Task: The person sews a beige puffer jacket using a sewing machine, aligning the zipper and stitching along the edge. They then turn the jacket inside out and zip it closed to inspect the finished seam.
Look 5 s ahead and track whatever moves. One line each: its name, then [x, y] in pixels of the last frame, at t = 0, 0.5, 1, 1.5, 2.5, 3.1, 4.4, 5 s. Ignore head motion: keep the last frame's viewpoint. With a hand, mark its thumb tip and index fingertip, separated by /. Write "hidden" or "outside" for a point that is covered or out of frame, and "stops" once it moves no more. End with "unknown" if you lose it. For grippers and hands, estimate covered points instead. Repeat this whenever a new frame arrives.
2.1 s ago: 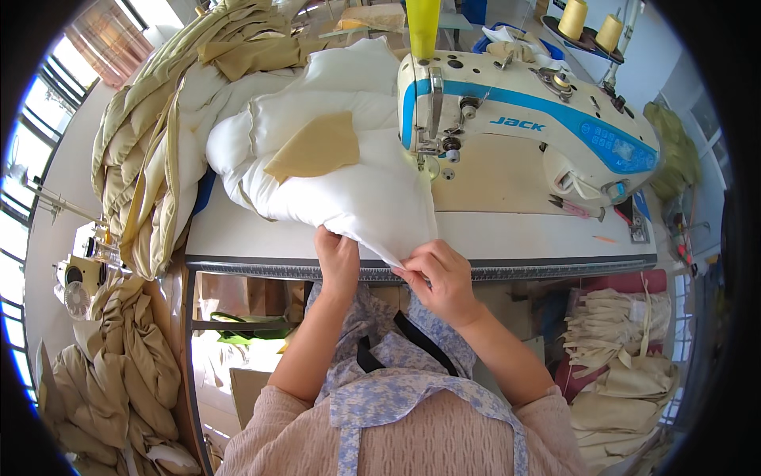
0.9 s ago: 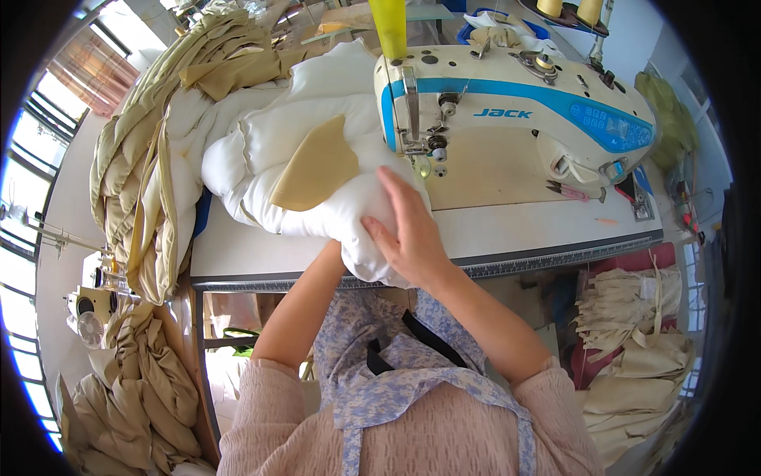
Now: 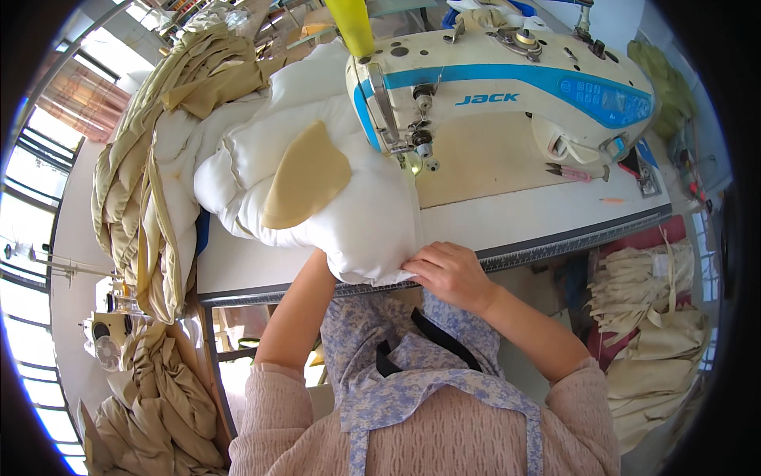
left hand: [388, 212]/[390, 187] [394, 209]/[396, 185] [393, 205]/[395, 181] [392, 204]/[395, 181] [389, 197]/[394, 177] [378, 204]/[383, 184] [387, 205]/[392, 186] [348, 217]/[349, 198]

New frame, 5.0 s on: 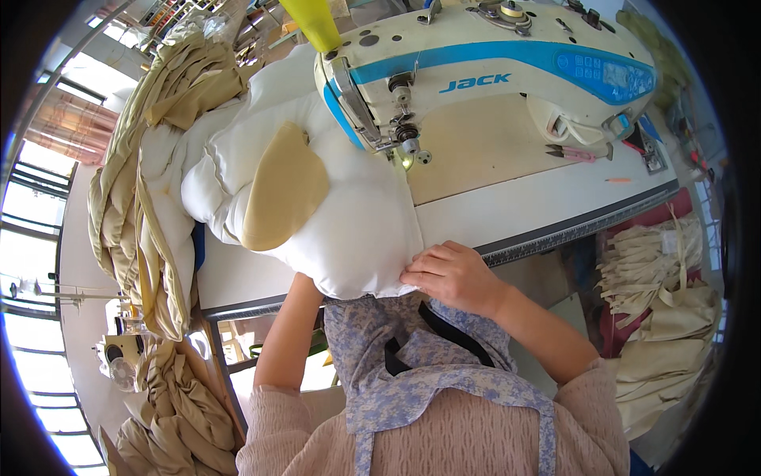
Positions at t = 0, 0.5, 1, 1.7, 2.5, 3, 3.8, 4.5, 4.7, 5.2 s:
beige puffer jacket with white padding: [271, 176] [266, 180] [269, 179] [269, 178] [262, 173] [250, 176] [252, 176] [260, 166] stops
left hand: [342, 218]/[341, 198] [379, 233]/[394, 205] [388, 236]/[378, 237] [407, 231]/[412, 221] [400, 218]/[402, 210] [373, 215]/[374, 201] [392, 224]/[386, 220] [374, 219]/[370, 215] [373, 216]/[369, 212] [396, 225]/[387, 208]
right hand: [422, 284]/[407, 279] [418, 287]/[403, 279] [397, 307]/[398, 284] [410, 287]/[420, 276] [406, 272]/[421, 266] [411, 247]/[414, 236] [416, 222]/[422, 208] [391, 218]/[393, 211] [391, 213]/[393, 207] [415, 202]/[405, 200]

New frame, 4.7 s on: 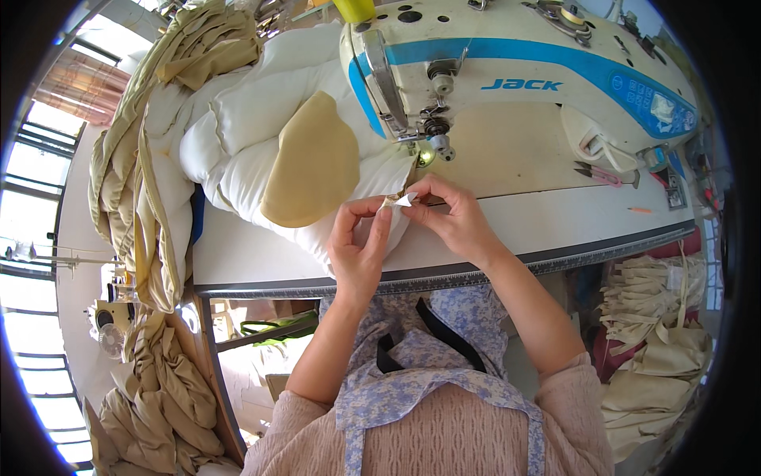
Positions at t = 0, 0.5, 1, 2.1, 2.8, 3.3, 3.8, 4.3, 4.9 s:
beige puffer jacket with white padding: [264, 145] [266, 145] [263, 145] [259, 126] [261, 111] [240, 119] [224, 131] [218, 203] [233, 279]
left hand: [384, 212]/[380, 206] [407, 224]/[401, 205] [405, 239]/[417, 224] [391, 198]/[409, 180] [383, 163]/[402, 151] [382, 158]/[400, 145] [379, 154]/[380, 124] [235, 333]/[241, 309] [312, 345]/[297, 321]
right hand: [404, 210]/[406, 203] [431, 201]/[420, 199] [443, 232]/[439, 229] [444, 188]/[431, 183] [445, 172]/[430, 160] [450, 172]/[438, 166] [469, 157]/[456, 158] [328, 239]/[303, 221] [172, 276]/[126, 267]

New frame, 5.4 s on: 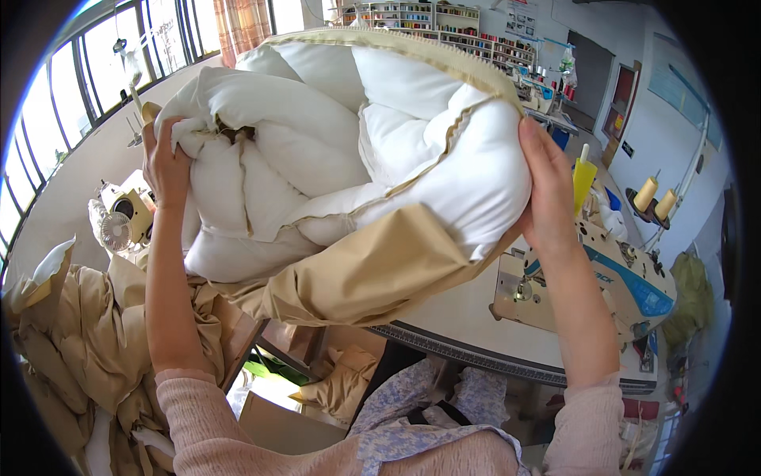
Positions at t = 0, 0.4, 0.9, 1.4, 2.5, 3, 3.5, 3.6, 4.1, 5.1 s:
beige puffer jacket with white padding: [339, 184] [387, 278] [371, 263] [392, 273] [481, 299] [443, 308] [459, 308] [462, 308] [436, 292] [368, 269]
left hand: [179, 146]/[180, 124] [324, 155]/[327, 150] [478, 221]/[471, 212] [345, 228]/[349, 222] [547, 201]/[533, 206] [498, 246]/[489, 245] [558, 309]/[572, 294] [560, 311]/[571, 296] [501, 69]/[494, 67] unknown
right hand: [523, 123]/[495, 131] [418, 394]/[413, 385] [404, 412]/[410, 407] [505, 292]/[515, 250] [524, 340]/[517, 314] [535, 311]/[527, 304] [556, 308]/[559, 309] [559, 307]/[562, 307] [459, 371]/[457, 355] [493, 394]/[483, 387]

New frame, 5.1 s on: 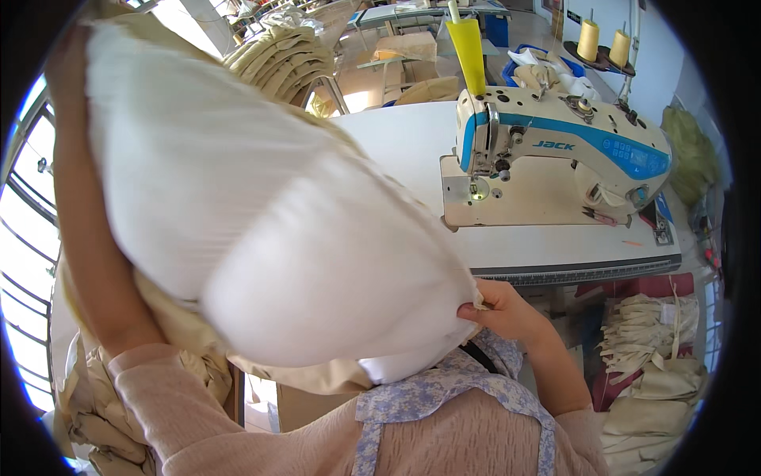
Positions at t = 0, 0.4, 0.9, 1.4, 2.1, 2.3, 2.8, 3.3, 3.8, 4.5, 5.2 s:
beige puffer jacket with white padding: [274, 238] [354, 244] [367, 246] [372, 248] [363, 250] [371, 250] [398, 261] [383, 264] [378, 265] [373, 271] [322, 233]
right hand: [457, 319]/[448, 313] [499, 281]/[515, 255] [455, 238]/[463, 227] [460, 235]/[461, 236] [462, 236]/[479, 240] [461, 262]/[463, 257] [494, 235]/[494, 222] [463, 229]/[462, 218] [455, 220]/[463, 207] [460, 218]/[466, 212] [462, 273]/[473, 229]

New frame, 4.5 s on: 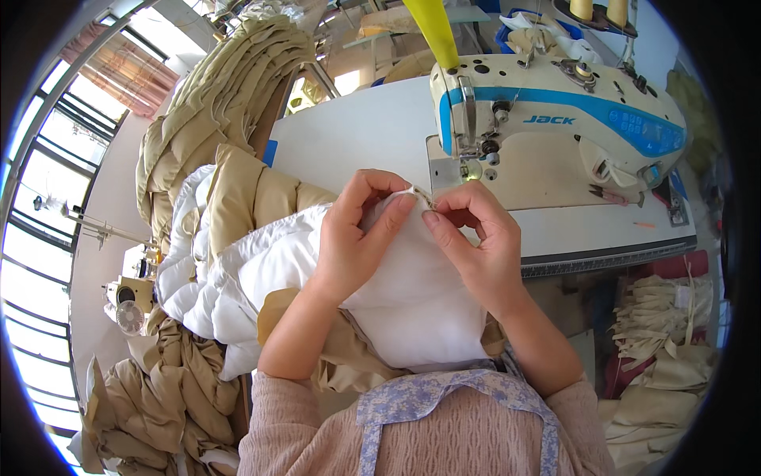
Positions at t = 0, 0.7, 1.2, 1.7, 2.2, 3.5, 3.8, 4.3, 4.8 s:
beige puffer jacket with white padding: [333, 292] [296, 241] [198, 286] [215, 305] [278, 276] [265, 287] [266, 281] [274, 276] [276, 277]
left hand: [410, 205]/[400, 180] [124, 35]/[122, 34] unknown
right hand: [429, 221]/[435, 214] [440, 279]/[451, 227] [372, 391]/[351, 378] [327, 416]/[303, 416] [500, 284]/[499, 277] [387, 333]/[388, 329] [396, 327]/[399, 318] [404, 313]/[415, 307] [403, 311]/[405, 306]

